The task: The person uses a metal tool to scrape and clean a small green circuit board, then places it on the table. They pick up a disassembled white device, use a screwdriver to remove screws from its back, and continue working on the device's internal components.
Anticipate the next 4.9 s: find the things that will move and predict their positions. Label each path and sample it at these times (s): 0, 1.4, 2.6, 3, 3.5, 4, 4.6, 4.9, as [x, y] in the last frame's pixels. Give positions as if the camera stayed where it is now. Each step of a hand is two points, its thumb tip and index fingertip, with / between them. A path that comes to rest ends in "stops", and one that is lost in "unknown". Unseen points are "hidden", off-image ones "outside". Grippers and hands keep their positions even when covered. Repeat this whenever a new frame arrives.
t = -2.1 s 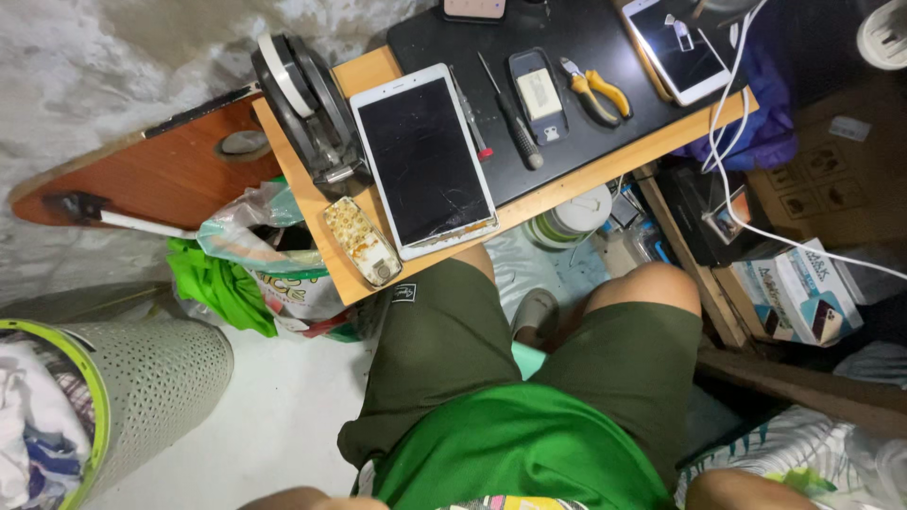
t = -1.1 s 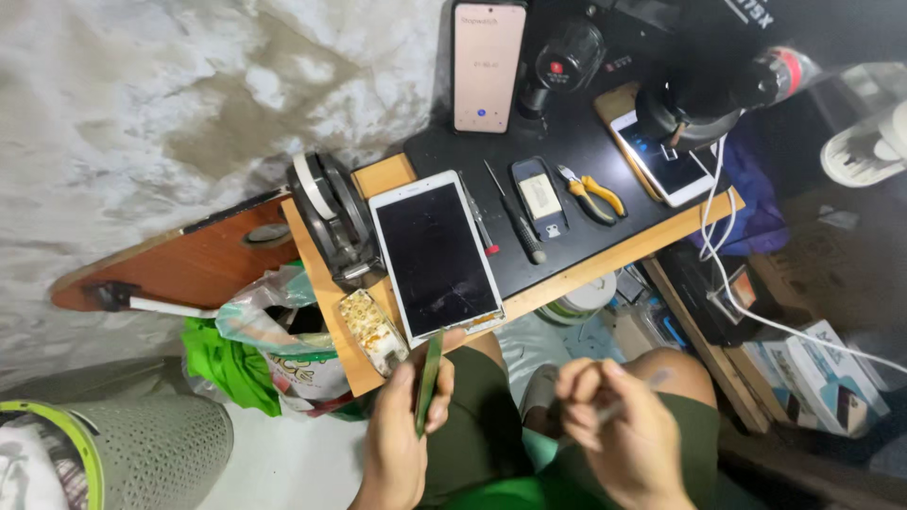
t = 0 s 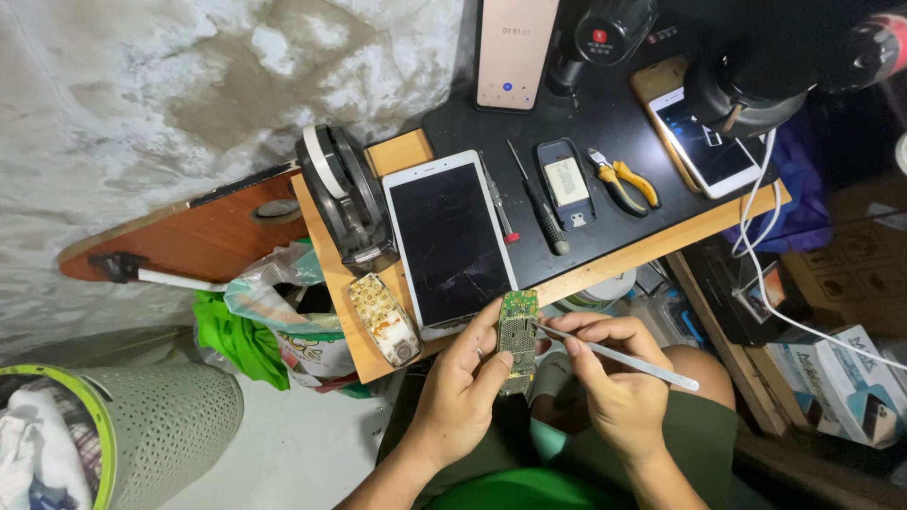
small green circuit board: [517, 340] [525, 336] [513, 347] [501, 335] [485, 316] [510, 300] [538, 293] [542, 291]
metal tweezers: [616, 356] [613, 311] [581, 332] [571, 316] [606, 299] [643, 316] stops
small metal shield plate: [519, 334] [525, 337] [512, 341] [505, 329] [538, 249] [544, 242] stops
small metal shield plate: [517, 363] hidden [516, 369] [507, 359] [489, 337] [510, 321] [533, 315] [536, 313]
small metal shield plate: [516, 384] hidden [510, 391] [498, 379] [488, 360] hidden hidden hidden
left hand: [508, 355]/[511, 295] [514, 356]/[520, 308] [514, 354]/[500, 302] [499, 348]/[495, 307] [483, 335]/[477, 287] [504, 318]/[499, 272] [531, 321]/[525, 266] [541, 329]/[526, 265]
right hand: [574, 345]/[583, 337] [588, 314]/[591, 316] [581, 324]/[570, 326] [588, 308]/[576, 311] [576, 286]/[586, 280] [601, 307]/[612, 298] [605, 310]/[617, 308] [607, 312]/[620, 308]

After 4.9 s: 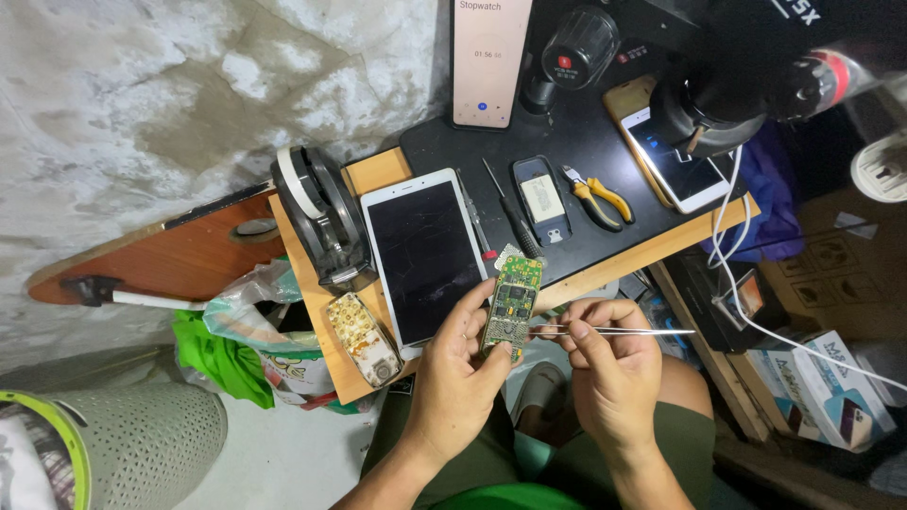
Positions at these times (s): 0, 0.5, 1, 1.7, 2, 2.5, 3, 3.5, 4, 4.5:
metal tweezers: [616, 331] [627, 340] [620, 327] [591, 320] [592, 318] [575, 323] [581, 324] [613, 330] [609, 326] [599, 322]
left hand: [512, 345]/[497, 281] [517, 353]/[503, 288] [524, 357]/[508, 295] [523, 351]/[504, 290] [521, 351]/[501, 291] [522, 352]/[507, 291] [516, 344]/[499, 286] [515, 343]/[494, 284] [519, 348]/[498, 290] [516, 342]/[499, 293]
right hand: [577, 325]/[590, 321] [583, 333]/[596, 329] [585, 325]/[593, 325] [581, 314]/[583, 322] [579, 314]/[581, 323] [577, 314]/[572, 320] [569, 320]/[568, 321] [578, 325]/[586, 317] [575, 323]/[580, 322] [577, 317]/[576, 321]

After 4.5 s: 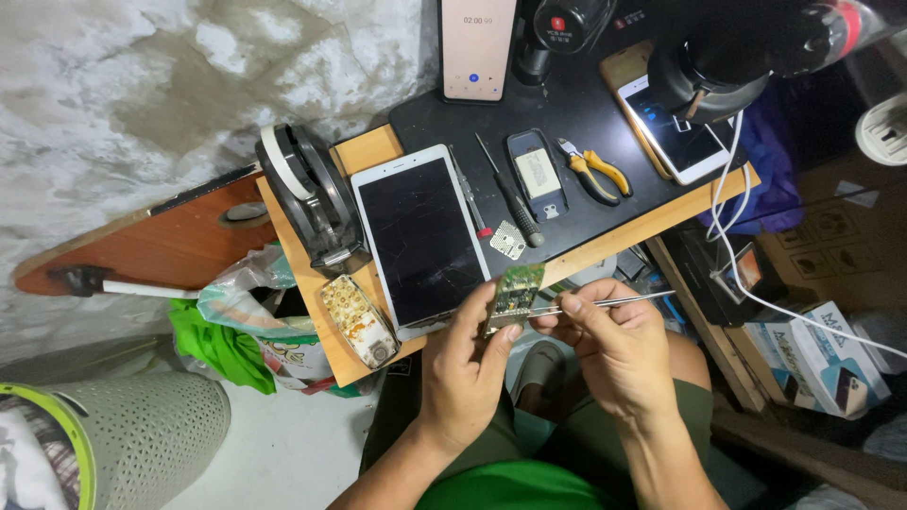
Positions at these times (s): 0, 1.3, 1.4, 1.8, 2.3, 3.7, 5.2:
small green circuit board: [513, 299] [501, 276] [505, 278] [511, 272] [507, 276] [508, 272] [502, 286]
metal tweezers: [598, 303] [583, 296] [584, 295] [587, 295] [591, 301] [585, 302] [626, 300]
small metal shield plate: [507, 319] [503, 300] [506, 301] [509, 295] [507, 297] [509, 294] [506, 231]
left hand: [513, 326]/[494, 276] [514, 312]/[485, 256] [515, 311]/[488, 256] [517, 309]/[507, 263] [517, 310]/[515, 275] [517, 311]/[522, 275] [478, 307]/[476, 265]
right hand: [575, 298]/[575, 303] [563, 293]/[558, 294] [566, 291]/[561, 292] [571, 292]/[565, 293] [568, 295]/[564, 296] [574, 293]/[569, 301] [584, 297]/[595, 291]

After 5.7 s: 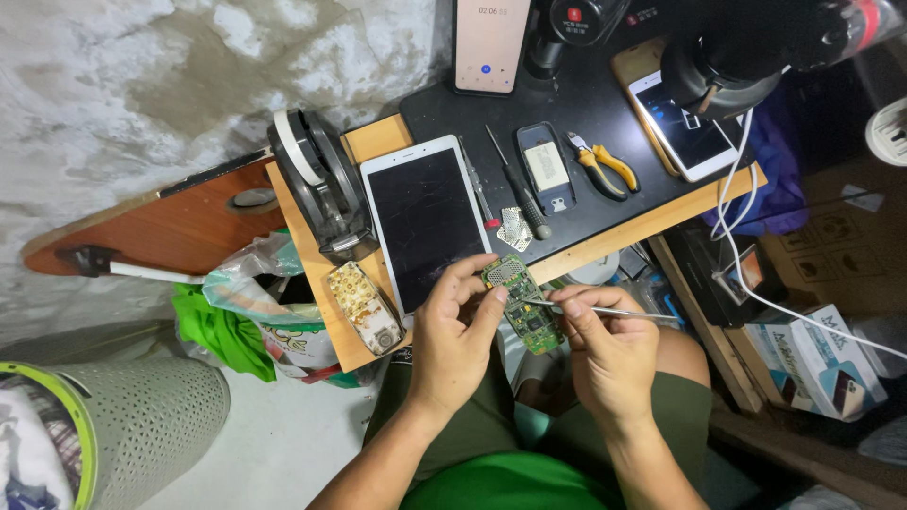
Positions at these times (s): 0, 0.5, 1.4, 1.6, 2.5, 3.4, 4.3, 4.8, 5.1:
small green circuit board: [523, 305] [516, 320] [536, 329] [537, 327] [530, 337] [500, 321] [484, 317] [494, 310] [492, 313]
metal tweezers: [602, 310] [620, 310] [640, 307] [646, 318] [619, 296] [576, 290] [586, 281] [633, 335] [736, 269]
small metal shield plate: [506, 273] [516, 289] [538, 301] [538, 302] [531, 302] [504, 292] [513, 227] stops
left hand: [505, 292]/[496, 259] [515, 306]/[511, 267] [535, 319]/[537, 284] [535, 318]/[536, 286] [529, 319]/[528, 285] [500, 311]/[496, 274] [480, 297]/[477, 259] [478, 291]/[476, 261] [478, 288]/[480, 264]
right hand: [574, 306]/[577, 304] [594, 304]/[593, 298] [604, 296]/[609, 294] [605, 304]/[613, 299] [593, 290]/[592, 293] [564, 286]/[561, 287] [543, 265]/[557, 259] [592, 315]/[595, 313] [686, 249]/[680, 246]

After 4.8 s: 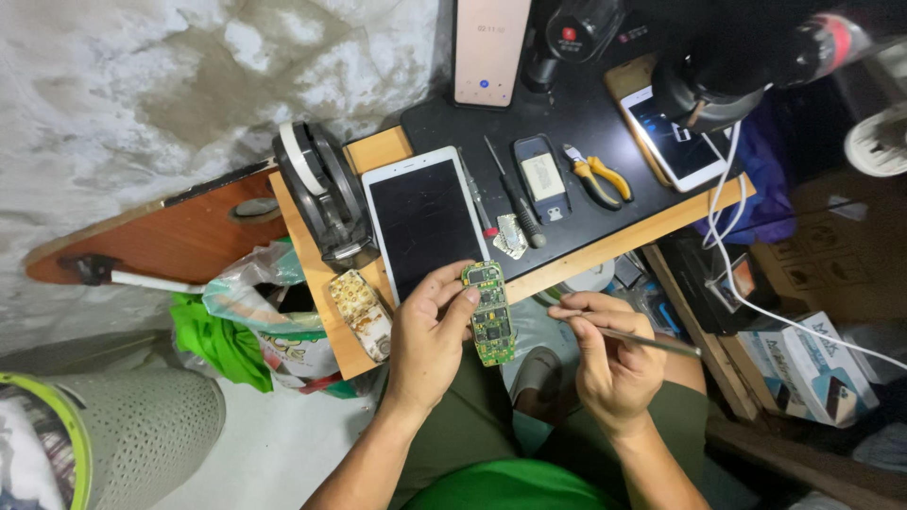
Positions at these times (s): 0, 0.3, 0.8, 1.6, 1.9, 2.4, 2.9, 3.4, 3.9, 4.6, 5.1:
small green circuit board: [489, 313] [486, 316] [502, 324] [511, 316] [510, 314] [517, 312] [520, 299] [532, 293] stops
metal tweezers: [624, 334] [720, 269] hidden hidden [794, 86] [803, 83] [759, 290] [600, 307] [592, 304] [591, 302] [602, 307]
white desk lamp: [877, 143] [877, 143] outside outside outside outside [890, 134] stops
left hand: [472, 294]/[471, 265] [473, 292]/[474, 268] [487, 299]/[489, 276] [502, 291]/[502, 266] [504, 291]/[504, 267] [509, 289]/[511, 264] [509, 290]/[503, 241] [517, 289]/[520, 243] stops
right hand: [584, 316]/[587, 314] [672, 251]/[666, 248] outside [903, 54]/[896, 83] [884, 70]/outside outside [736, 276]/[703, 291] [559, 314]/[553, 301] [552, 314]/[545, 307] [560, 316]/[546, 315] [560, 318]/[551, 311]

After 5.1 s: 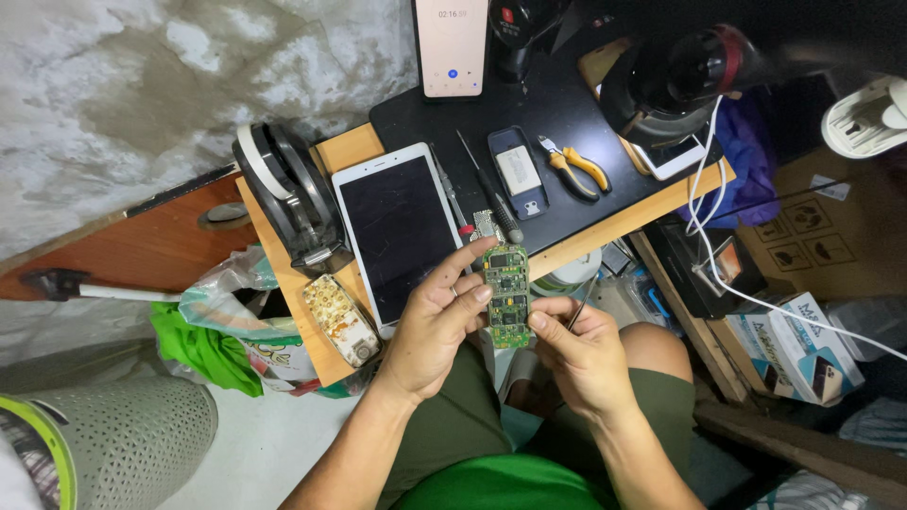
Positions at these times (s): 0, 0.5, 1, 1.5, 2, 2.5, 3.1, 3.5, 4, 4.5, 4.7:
small green circuit board: [507, 296] [510, 293] [511, 293] [510, 295] [512, 291] [505, 291] [492, 322] [470, 291] stops
metal tweezers: [581, 305] [582, 301] [585, 297] [578, 298] [556, 300] [546, 300] [562, 298] [630, 281] [537, 322] [531, 321] [529, 322]
left hand: [488, 289]/[497, 241] [490, 287]/[501, 241] [493, 285]/[501, 237] [500, 289]/[502, 236] [485, 280]/[478, 231] [503, 301]/[479, 240] [482, 327]/[485, 286] [455, 308]/[448, 283] [456, 308]/[456, 273] stops
right hand: [538, 317]/[530, 310] [542, 314]/[533, 308] [543, 310]/[532, 305] [543, 310]/[529, 309] [555, 308]/[507, 316] [547, 308]/[508, 317] [526, 306]/[518, 307] [636, 256]/[582, 274] [501, 306]/[505, 298] stops

